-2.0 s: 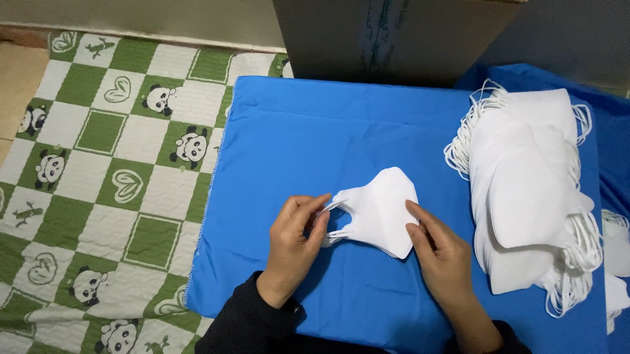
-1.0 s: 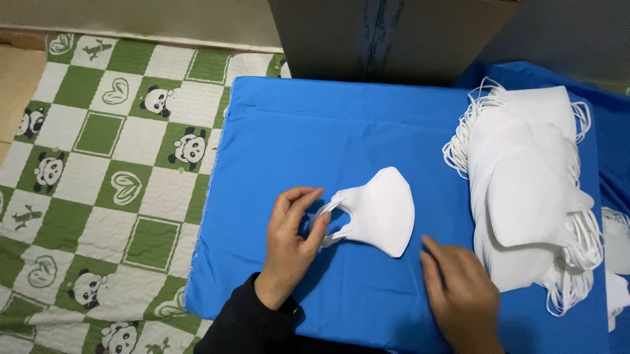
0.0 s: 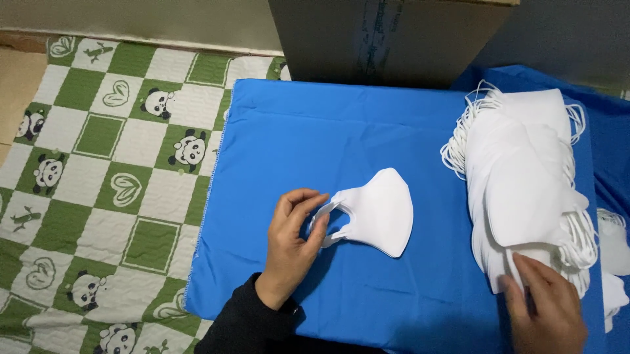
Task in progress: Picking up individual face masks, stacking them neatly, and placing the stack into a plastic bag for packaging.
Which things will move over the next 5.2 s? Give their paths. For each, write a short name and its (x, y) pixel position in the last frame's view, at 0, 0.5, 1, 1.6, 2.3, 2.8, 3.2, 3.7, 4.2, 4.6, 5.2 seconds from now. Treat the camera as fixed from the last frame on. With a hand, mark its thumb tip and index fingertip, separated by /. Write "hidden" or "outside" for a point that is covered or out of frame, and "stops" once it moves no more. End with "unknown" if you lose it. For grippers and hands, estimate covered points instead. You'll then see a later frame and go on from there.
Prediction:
white face mask: (526, 262) (455, 316) (394, 225) (380, 209) (377, 211) (378, 209) (378, 209) (378, 209) (378, 209) (378, 209) hidden
white face mask: (526, 199) (526, 199) (526, 199) (526, 199) (526, 199) (526, 199) (526, 199) (525, 185) (530, 188) (518, 223) (382, 206)
left hand: (329, 218)/(328, 198) (344, 250)/(343, 209) (344, 247)/(344, 203) (327, 217)/(325, 196) (328, 218)/(329, 199) (329, 217)/(329, 199) (330, 219)/(329, 201) (331, 221)/(330, 201) (333, 222)/(332, 203) (336, 239)/(334, 199) (326, 219)/(326, 195)
right hand: (507, 285)/(521, 265) (494, 339)/(472, 327) (427, 256)/(435, 219) (406, 234)/(412, 205) (402, 232)/(407, 205) (418, 237)/(431, 206) (475, 226)/(508, 193) (493, 224)/(529, 188) (499, 226)/(524, 197) (548, 279)/(555, 265) (412, 233)/(427, 196)

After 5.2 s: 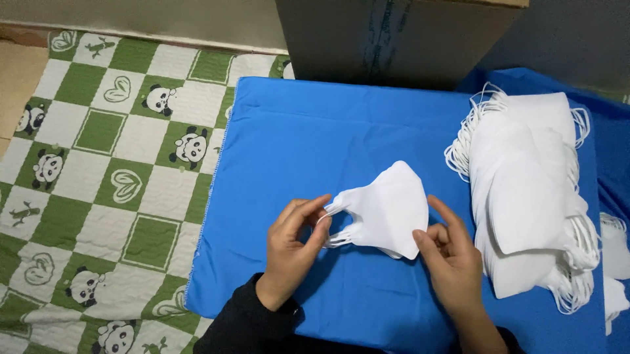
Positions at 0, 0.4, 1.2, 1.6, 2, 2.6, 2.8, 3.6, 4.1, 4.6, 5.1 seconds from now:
white face mask: (530, 206) (530, 206) (530, 206) (530, 206) (530, 206) (541, 210) (431, 266) (390, 211) (384, 213) stops
left hand: (331, 222)/(331, 197) (332, 221)/(335, 205) (332, 220)/(335, 201) (336, 219)/(329, 191) (334, 221)/(331, 195) (341, 230)/(336, 200) (360, 299)/(356, 209) (331, 219)/(331, 197) (332, 219)/(334, 201) (334, 223)/(336, 199) (337, 223)/(331, 195)
right hand: (417, 237)/(432, 200) (411, 239)/(418, 208) (405, 242)/(412, 212) (467, 240)/(486, 214) (488, 235)/(532, 198) (559, 264)/(553, 263) (478, 300)/(476, 280) (416, 233)/(428, 203) (403, 238)/(412, 210) (403, 237)/(408, 213) (469, 229)/(497, 196)

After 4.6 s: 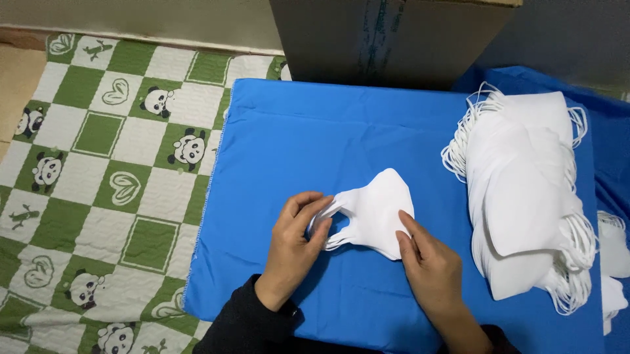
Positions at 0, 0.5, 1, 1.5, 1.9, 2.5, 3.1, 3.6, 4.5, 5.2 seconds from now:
white face mask: (524, 207) (524, 207) (524, 207) (529, 193) (539, 197) (402, 267) (385, 207) (380, 212) stops
white face mask: hidden hidden hidden hidden hidden (523, 204) (523, 204) (523, 204) (523, 204) (530, 190)
left hand: (330, 223)/(333, 199) (334, 223)/(328, 195) (334, 222)/(329, 196) (335, 222)/(331, 196) (335, 223)/(331, 197) (358, 289)/(345, 202) (330, 219)/(329, 199) (330, 221)/(330, 201) (332, 222)/(327, 195) (335, 223)/(331, 198)
right hand: (400, 237)/(405, 212) (465, 228)/(493, 195) (488, 230)/(521, 193) (501, 234)/(529, 196) (525, 230)/(538, 206) (441, 290)/(442, 270) (411, 234)/(422, 198) (403, 238)/(412, 205) (480, 232)/(504, 206) (505, 235)/(539, 202)

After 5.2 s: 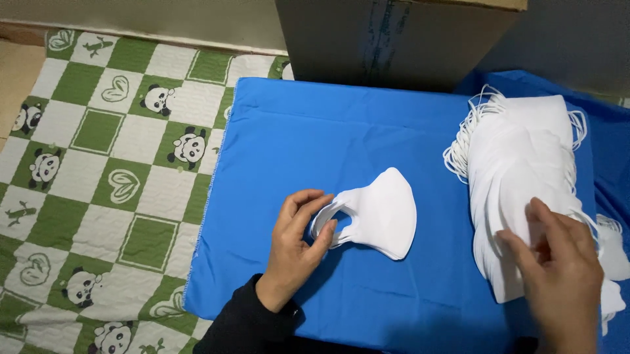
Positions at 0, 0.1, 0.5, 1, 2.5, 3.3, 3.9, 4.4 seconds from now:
white face mask: (530, 195) (537, 198) (487, 253) (402, 209) (381, 213) stops
white face mask: hidden hidden hidden (524, 203) (524, 203) (524, 203) (531, 194) (574, 216)
left hand: (335, 225)/(332, 199) (335, 225)/(333, 199) (337, 269)/(340, 204) (338, 235)/(336, 200) (332, 223)/(331, 199) (336, 225)/(332, 199) (340, 228)/(336, 201) (341, 228)/(338, 202)
right hand: (503, 239)/(537, 206) (527, 234)/(539, 223) (515, 310)/(507, 312) (427, 237)/(447, 200) (397, 237)/(409, 210) (490, 233)/(529, 205) (495, 240)/(527, 206) (600, 259)/(597, 241)

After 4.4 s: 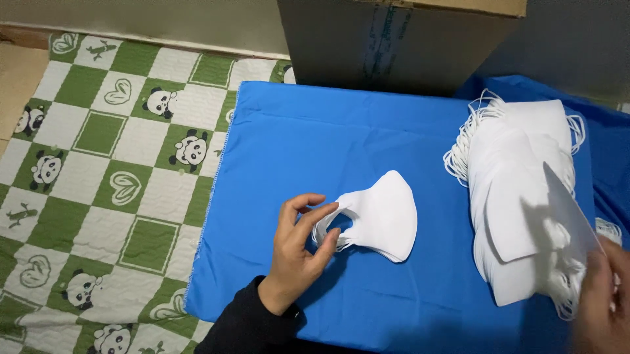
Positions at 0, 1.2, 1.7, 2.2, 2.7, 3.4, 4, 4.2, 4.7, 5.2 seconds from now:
white face mask: (571, 218) (386, 218) (382, 218) (385, 217) (385, 217) (385, 217) (385, 217) (385, 217) hidden hidden
white face mask: (516, 214) (516, 214) (516, 214) (516, 214) (516, 214) (531, 199) (444, 277) (405, 246) (394, 216) (386, 217)
left hand: (340, 231)/(337, 205) (331, 227)/(329, 203) (331, 227)/(336, 207) (331, 226)/(334, 204) (338, 233)/(334, 205) (339, 232)/(335, 205) (349, 307)/(345, 207) (350, 267)/(349, 218) (335, 228)/(332, 203) (332, 224)/(337, 211)
right hand: (597, 260)/(594, 243) (412, 240)/(420, 211) (403, 243)/(409, 217) (431, 244)/(440, 218) (490, 243)/(520, 209) (528, 243)/(539, 219) (491, 316)/(478, 309) (439, 282)/(463, 244) (422, 244)/(434, 211) (410, 243)/(416, 218)

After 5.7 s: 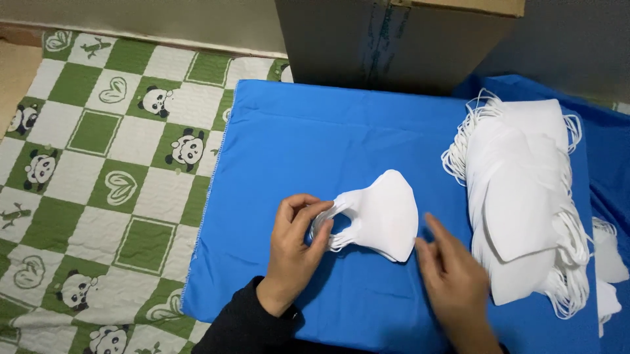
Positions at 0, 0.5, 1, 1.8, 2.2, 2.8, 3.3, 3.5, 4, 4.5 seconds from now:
white face mask: (521, 213) (521, 213) (532, 195) (399, 238) (393, 210) (384, 214) stops
white face mask: hidden hidden hidden (520, 208) (520, 208) (520, 208) (520, 208) (520, 208) (521, 194) (530, 201)
left hand: (332, 223)/(331, 204) (336, 231)/(334, 210) (335, 231)/(335, 210) (351, 263)/(345, 209) (332, 225)/(328, 199) (329, 224)/(335, 207) (334, 226)/(333, 205) (336, 230)/(331, 207) stops
right hand: (418, 248)/(431, 218) (489, 238)/(521, 203) (537, 232)/(538, 207) (443, 266)/(469, 227) (422, 237)/(434, 206) (410, 236)/(416, 211) (421, 236)/(429, 213) (477, 234)/(504, 204) (486, 234)/(524, 202) (545, 229)/(548, 220)

